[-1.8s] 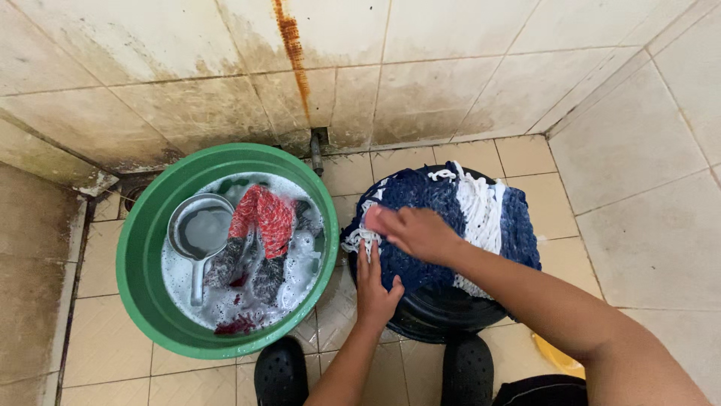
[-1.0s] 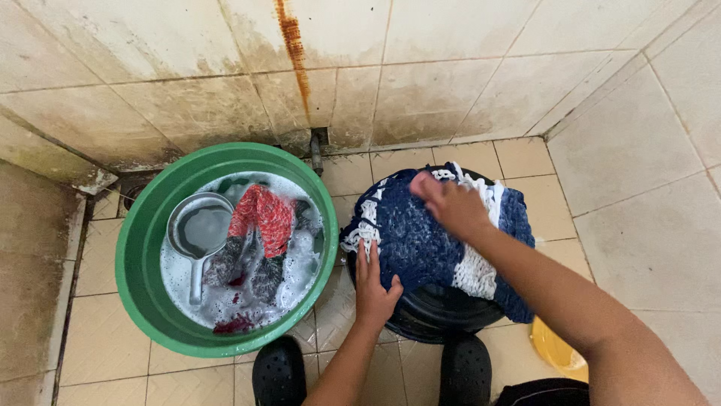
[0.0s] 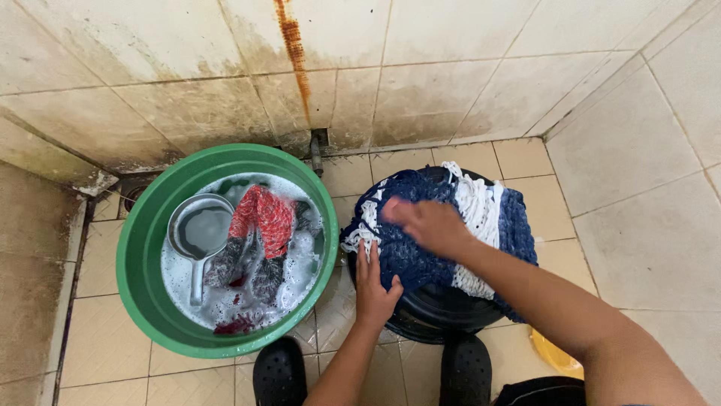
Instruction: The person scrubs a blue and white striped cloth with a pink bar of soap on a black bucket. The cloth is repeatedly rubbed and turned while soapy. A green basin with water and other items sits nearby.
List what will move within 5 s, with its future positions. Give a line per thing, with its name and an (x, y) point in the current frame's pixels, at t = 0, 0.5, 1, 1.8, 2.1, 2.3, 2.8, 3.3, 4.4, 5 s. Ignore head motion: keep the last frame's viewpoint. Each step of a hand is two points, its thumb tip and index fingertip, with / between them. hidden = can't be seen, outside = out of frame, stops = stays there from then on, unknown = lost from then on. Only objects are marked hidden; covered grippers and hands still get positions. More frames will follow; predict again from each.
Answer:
pink bar of soap: (395, 211) (385, 228) (395, 234) (467, 207) (400, 245) (426, 237) (409, 249) (397, 263) (405, 256) (425, 240)
right hand: (408, 230)/(397, 208) (400, 246)/(384, 222) (411, 255)/(399, 225) (463, 228)/(457, 207) (406, 269)/(402, 231) (424, 258)/(427, 227) (411, 273)/(402, 246) (400, 297)/(394, 255) (407, 280)/(410, 237) (422, 268)/(424, 236)

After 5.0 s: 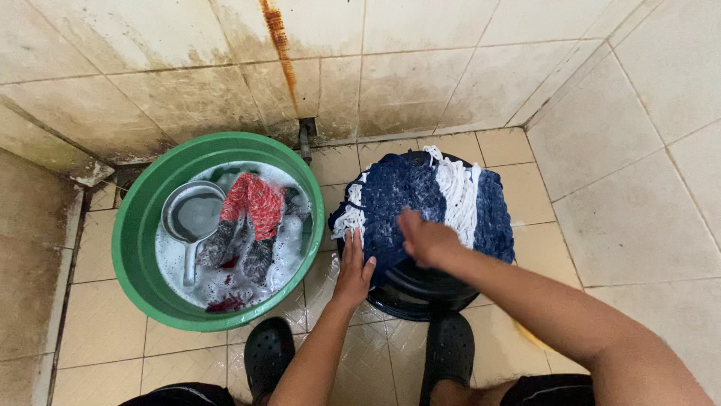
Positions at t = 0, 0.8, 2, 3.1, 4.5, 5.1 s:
pink bar of soap: (408, 222) (390, 212) (383, 207) (388, 213) (388, 233) (395, 215)
left hand: (372, 258)/(355, 229) (373, 259)/(355, 231) (361, 245)/(351, 224) (364, 241)/(358, 226) (368, 257)/(351, 219) (370, 249)/(359, 232)
right hand: (405, 248)/(406, 218) (391, 237)/(392, 201) (395, 226)/(397, 211) (408, 223)/(398, 209) (413, 248)/(403, 237) (410, 236)/(410, 224)

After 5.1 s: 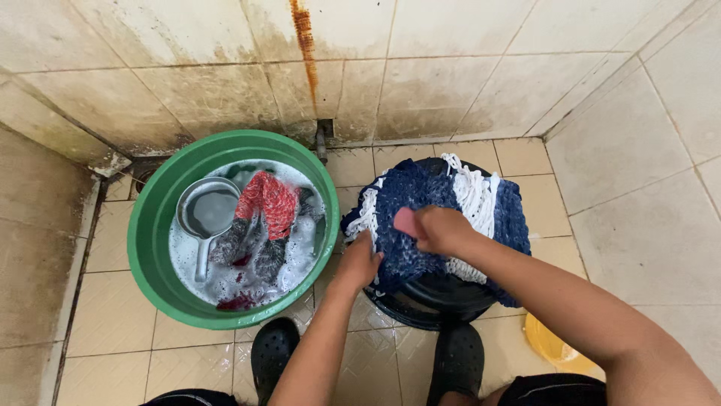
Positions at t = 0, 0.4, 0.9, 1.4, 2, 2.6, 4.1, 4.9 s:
pink bar of soap: (408, 222) (403, 243) (410, 204) (379, 207) (373, 198) (383, 187) (391, 214) (437, 182)
left hand: (380, 255)/(369, 237) (380, 257)/(368, 233) (384, 258)/(361, 223) stops
right hand: (422, 245)/(423, 232) (424, 264)/(416, 247) (420, 230)/(428, 215) (398, 226)/(386, 194) (386, 216)/(372, 201) (392, 206)/(376, 190) (406, 229)/(386, 221) (438, 204)/(428, 180)

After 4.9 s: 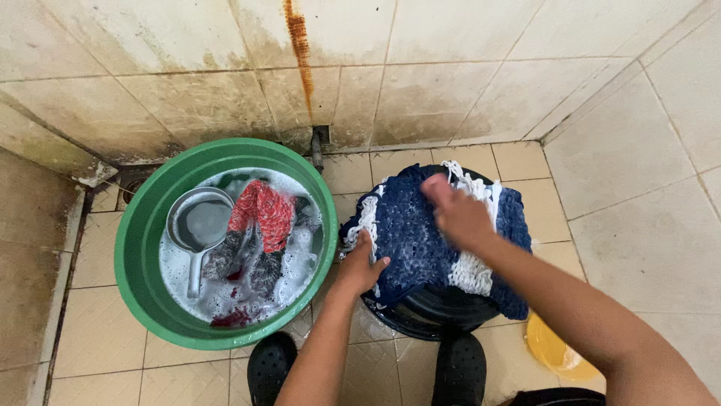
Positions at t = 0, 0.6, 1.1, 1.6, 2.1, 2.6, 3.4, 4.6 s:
pink bar of soap: (437, 189) (429, 210) (449, 215) (484, 222) (514, 229) (482, 226) (455, 210) (405, 230)
left hand: (386, 260)/(361, 230) (385, 260)/(361, 229) (384, 259)/(360, 230) (401, 268)/(365, 230) (414, 271)/(376, 232) (415, 274)/(378, 233) (417, 274)/(379, 234) (420, 277)/(384, 234)
right hand: (438, 212)/(428, 187) (431, 234)/(423, 211) (447, 238)/(448, 210) (476, 247)/(476, 210) (504, 250)/(500, 218) (489, 245)/(475, 222) (459, 235)/(449, 210) (423, 248)/(406, 227)

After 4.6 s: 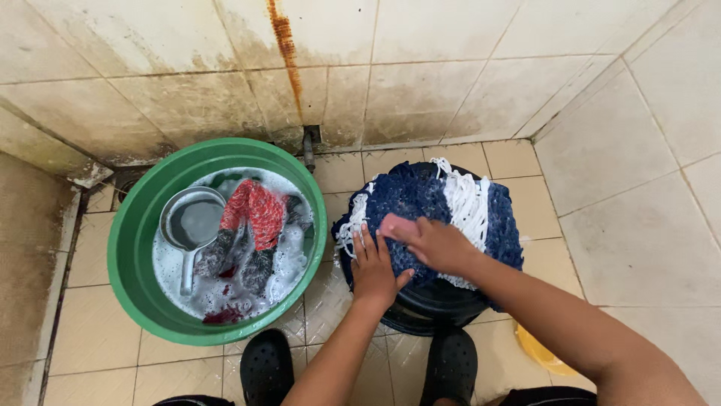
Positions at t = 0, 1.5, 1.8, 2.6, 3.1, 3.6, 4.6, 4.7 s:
pink bar of soap: (397, 228) (404, 202) (424, 200) (394, 199) (397, 188) (401, 177) (410, 182) (406, 181)
left hand: (412, 275)/(376, 232) (413, 274)/(377, 232) (412, 276)/(377, 234) (396, 268)/(355, 238) (395, 271)/(354, 239) (396, 271)/(353, 241) (395, 287)/(353, 249) (396, 287)/(354, 248)
right hand: (414, 245)/(398, 225) (409, 229)/(401, 202) (430, 225)/(413, 198) (404, 225)/(395, 198) (404, 215)/(402, 196) (410, 202)/(400, 182) stops

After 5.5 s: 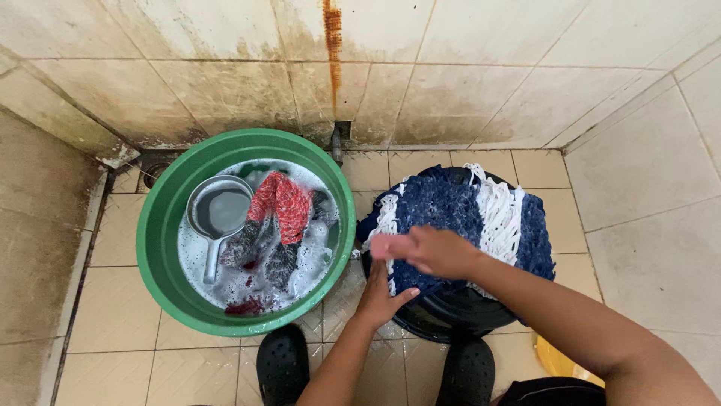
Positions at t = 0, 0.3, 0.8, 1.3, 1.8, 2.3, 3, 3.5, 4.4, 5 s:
pink bar of soap: (388, 246) (438, 173) (436, 185) (453, 172) (408, 221) (392, 247) (428, 206) (393, 317) (396, 260) (391, 296)
left hand: (418, 292)/(382, 247) (418, 292)/(375, 248) (417, 294)/(375, 248) (417, 295)/(376, 249) (412, 294)/(373, 250) (411, 293)/(373, 248) (402, 295)/(374, 250) (379, 258)/(379, 251) (381, 265)/(380, 250) (382, 263)/(380, 250)
right hand: (413, 259)/(392, 247) (442, 199)/(436, 179) (436, 214)/(425, 182) (449, 198)/(439, 168) (421, 243)/(406, 217) (406, 266)/(393, 239) (431, 228)/(429, 198) (414, 332)/(394, 300) (420, 280)/(401, 245) (414, 308)/(389, 280)

